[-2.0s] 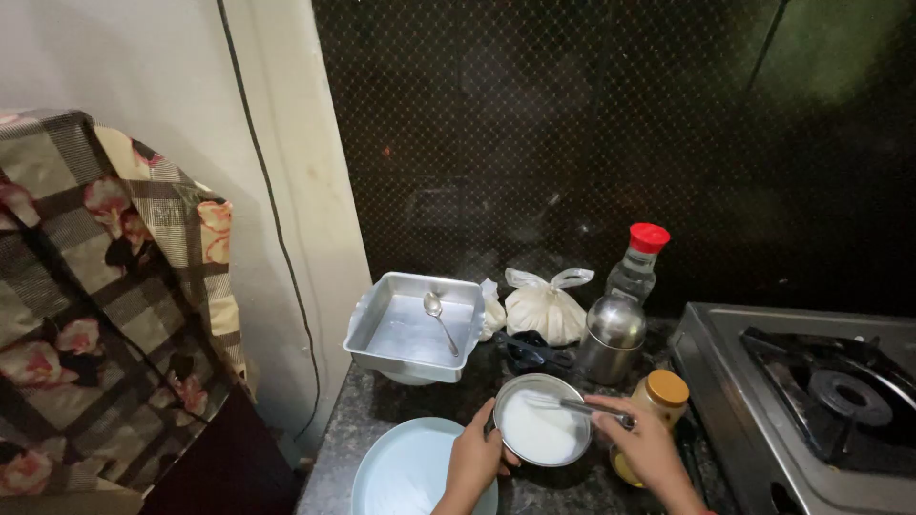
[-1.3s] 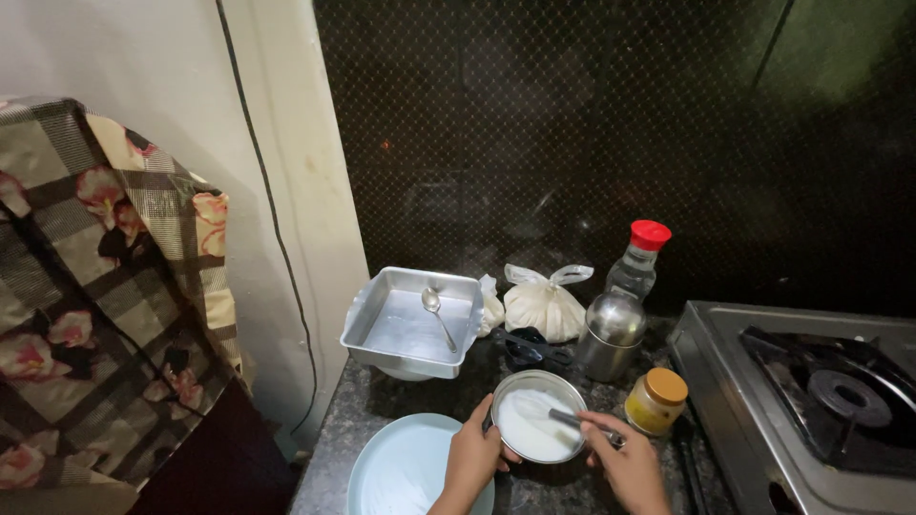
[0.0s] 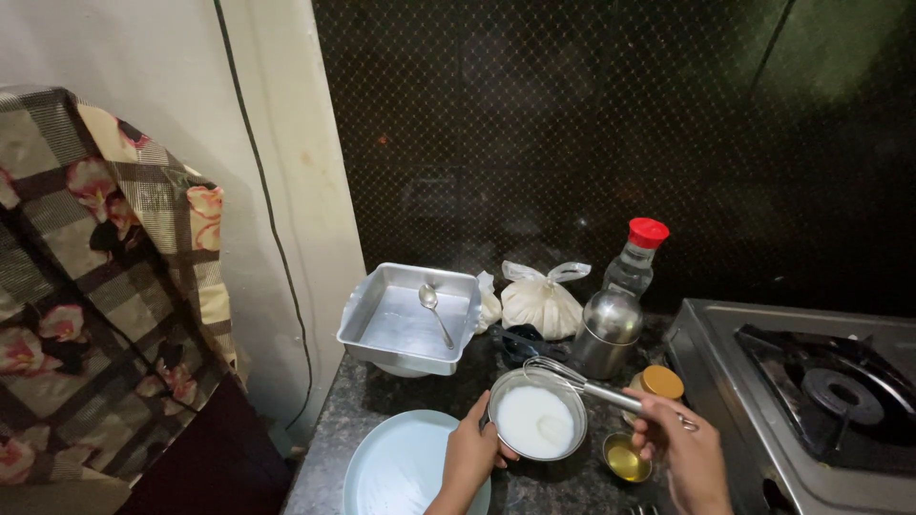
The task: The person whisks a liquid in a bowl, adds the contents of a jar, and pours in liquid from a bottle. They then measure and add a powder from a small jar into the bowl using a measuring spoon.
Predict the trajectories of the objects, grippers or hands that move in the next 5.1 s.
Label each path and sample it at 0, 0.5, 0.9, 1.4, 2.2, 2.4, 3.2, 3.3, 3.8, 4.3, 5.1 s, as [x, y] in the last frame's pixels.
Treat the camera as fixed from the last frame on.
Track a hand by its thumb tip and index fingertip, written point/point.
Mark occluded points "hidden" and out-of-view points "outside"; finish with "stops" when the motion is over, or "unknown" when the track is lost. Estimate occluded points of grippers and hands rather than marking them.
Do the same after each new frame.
small steel whisk: [597, 391] [588, 413] [566, 346] [456, 315] [415, 318] stops
glass honey jar with yellow label: [650, 398] [650, 398] [650, 398] [650, 398] [650, 398] [650, 398] [647, 395] [646, 394] [580, 381] [553, 407] [554, 401]
round orange jar lid: [661, 382] [661, 382] [661, 382] [661, 382] [661, 382] [661, 382] [657, 379] [658, 378] [609, 361] [566, 373] [561, 372]
left hand: [491, 426]/[485, 392] [492, 425]/[486, 392] [491, 423]/[488, 388] [491, 425]/[487, 388] [492, 424]/[489, 388] [491, 422]/[488, 388] [498, 424]/[486, 394] [495, 425]/[482, 397] [497, 366]/[525, 368] [514, 375]/[558, 385] [509, 379]/[552, 375]
right hand: [652, 402]/[632, 392] [635, 416]/[618, 410] [607, 363]/[596, 353] [488, 313]/[496, 314] [495, 317]/[508, 307] [521, 330]/[533, 315] [629, 401]/[664, 357] [635, 399]/[665, 358] [575, 385]/[602, 336] [544, 384]/[564, 348] [536, 418]/[559, 371]

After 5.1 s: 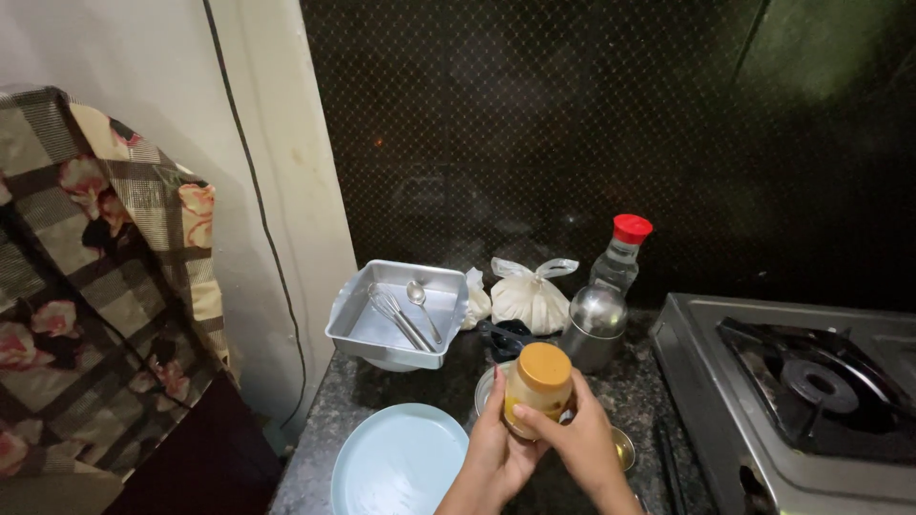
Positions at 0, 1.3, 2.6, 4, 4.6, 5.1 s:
round orange jar lid: [544, 366] [559, 360] [541, 375] [488, 371] [511, 411] [526, 427]
left hand: [494, 375]/[536, 370] [552, 394]/[537, 336] [576, 401]/[545, 334] [463, 353]/[498, 356] [506, 390]/[547, 391] [509, 391]/[548, 399]
right hand: [520, 412]/[543, 366] [551, 407]/[564, 361] [524, 426]/[543, 371] [532, 417]/[551, 371] [524, 431]/[555, 361] [546, 406]/[558, 358]

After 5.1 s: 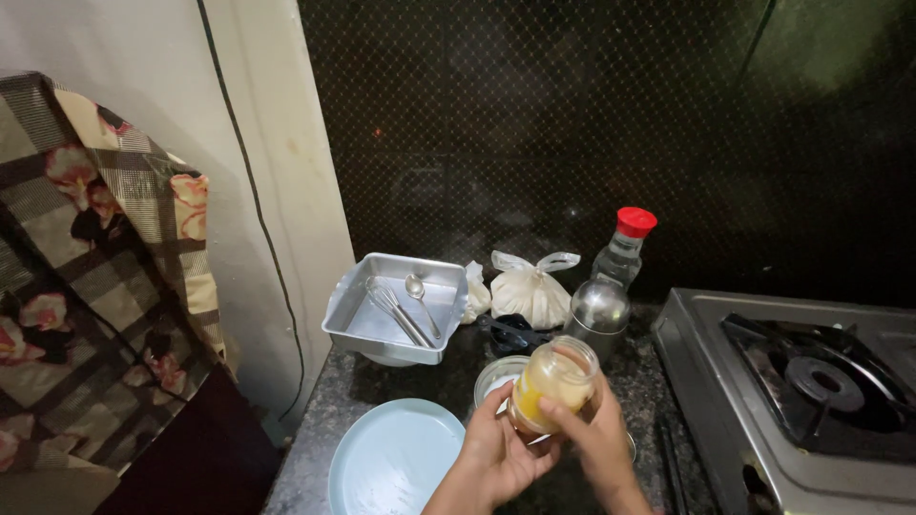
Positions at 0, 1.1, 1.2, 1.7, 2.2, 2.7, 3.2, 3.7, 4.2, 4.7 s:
glass honey jar with yellow label: [552, 386] [549, 401] [549, 401] [550, 396] [547, 393] [545, 399] [552, 398] [588, 368] [602, 377] [596, 383]
round orange jar lid: [525, 423] hidden hidden [514, 411] hidden hidden hidden [521, 405] [463, 386] [453, 388]
left hand: [508, 387]/[548, 394] [509, 378]/[559, 381] [510, 378]/[558, 379] [502, 381]/[539, 384] [502, 385]/[542, 387] [509, 389]/[551, 388] [515, 385]/[564, 388] [496, 388]/[524, 389] [443, 379]/[459, 377] [438, 384]/[448, 380]
right hand: [546, 403]/[559, 354] [536, 440]/[546, 355] [538, 442]/[547, 357] [534, 428]/[562, 353] [532, 426]/[557, 352] [528, 435]/[554, 359] [526, 440]/[562, 367] [556, 395]/[591, 354] [584, 405]/[611, 367] [578, 412]/[604, 377]

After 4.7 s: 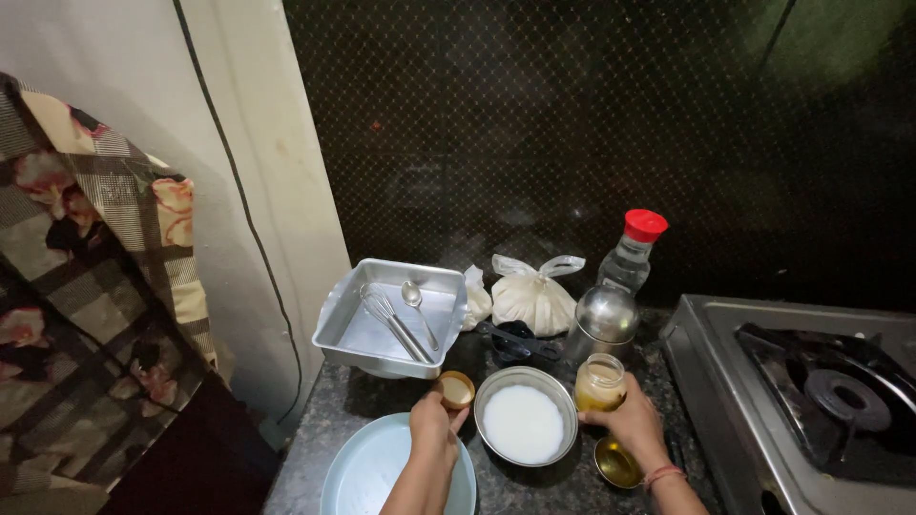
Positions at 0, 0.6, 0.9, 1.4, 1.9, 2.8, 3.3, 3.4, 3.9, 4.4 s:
left hand: [438, 387]/[448, 382] [456, 376]/[463, 376] [467, 374]/[475, 377] [476, 398]/[472, 386] [481, 397]/[482, 381] stops
right hand: [581, 416]/[608, 380] [608, 424]/[638, 367] [610, 400]/[635, 361] [567, 421]/[576, 400] [571, 419]/[568, 403] [573, 418]/[572, 397] stops

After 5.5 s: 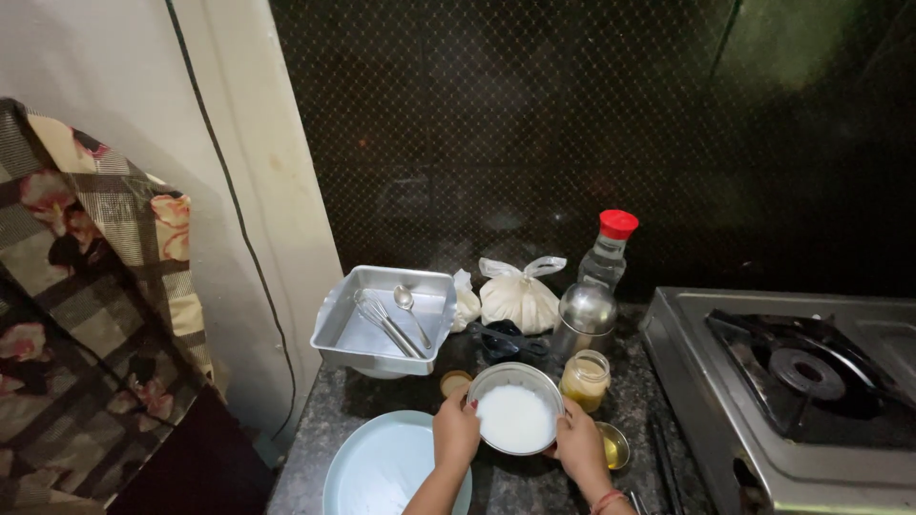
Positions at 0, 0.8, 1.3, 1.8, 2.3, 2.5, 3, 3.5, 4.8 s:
left hand: [471, 400]/[468, 385] [467, 403]/[468, 390] [467, 402]/[469, 389] [472, 402]/[474, 394] [472, 402]/[473, 398] [472, 402]/[470, 398] [473, 401]/[475, 402] [474, 401]/[479, 404] [473, 399]/[482, 406]
right hand: [559, 416]/[555, 398] [506, 418]/[505, 393] [521, 384]/[529, 384] [515, 386]/[521, 402] [507, 386]/[502, 397] [511, 376]/[518, 390] [506, 382]/[526, 386] stops

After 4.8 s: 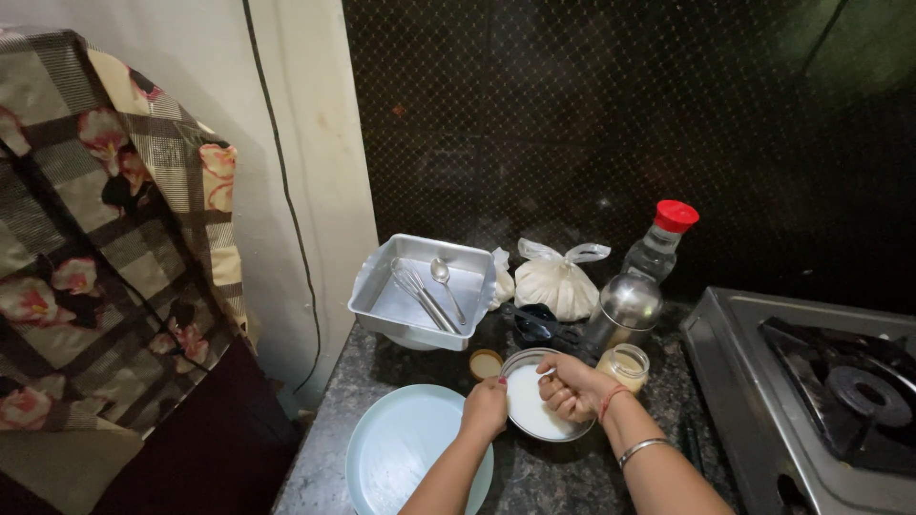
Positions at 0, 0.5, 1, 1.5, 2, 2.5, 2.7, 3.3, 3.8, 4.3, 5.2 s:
right hand: [537, 370]/[561, 377] [537, 372]/[561, 379] [544, 339]/[567, 347] [562, 363]/[577, 373] [602, 376]/[566, 393] [615, 372]/[573, 383] [610, 377]/[569, 392] [562, 390]/[593, 344] [552, 394]/[592, 356] [544, 410]/[583, 369] [588, 397]/[603, 381]

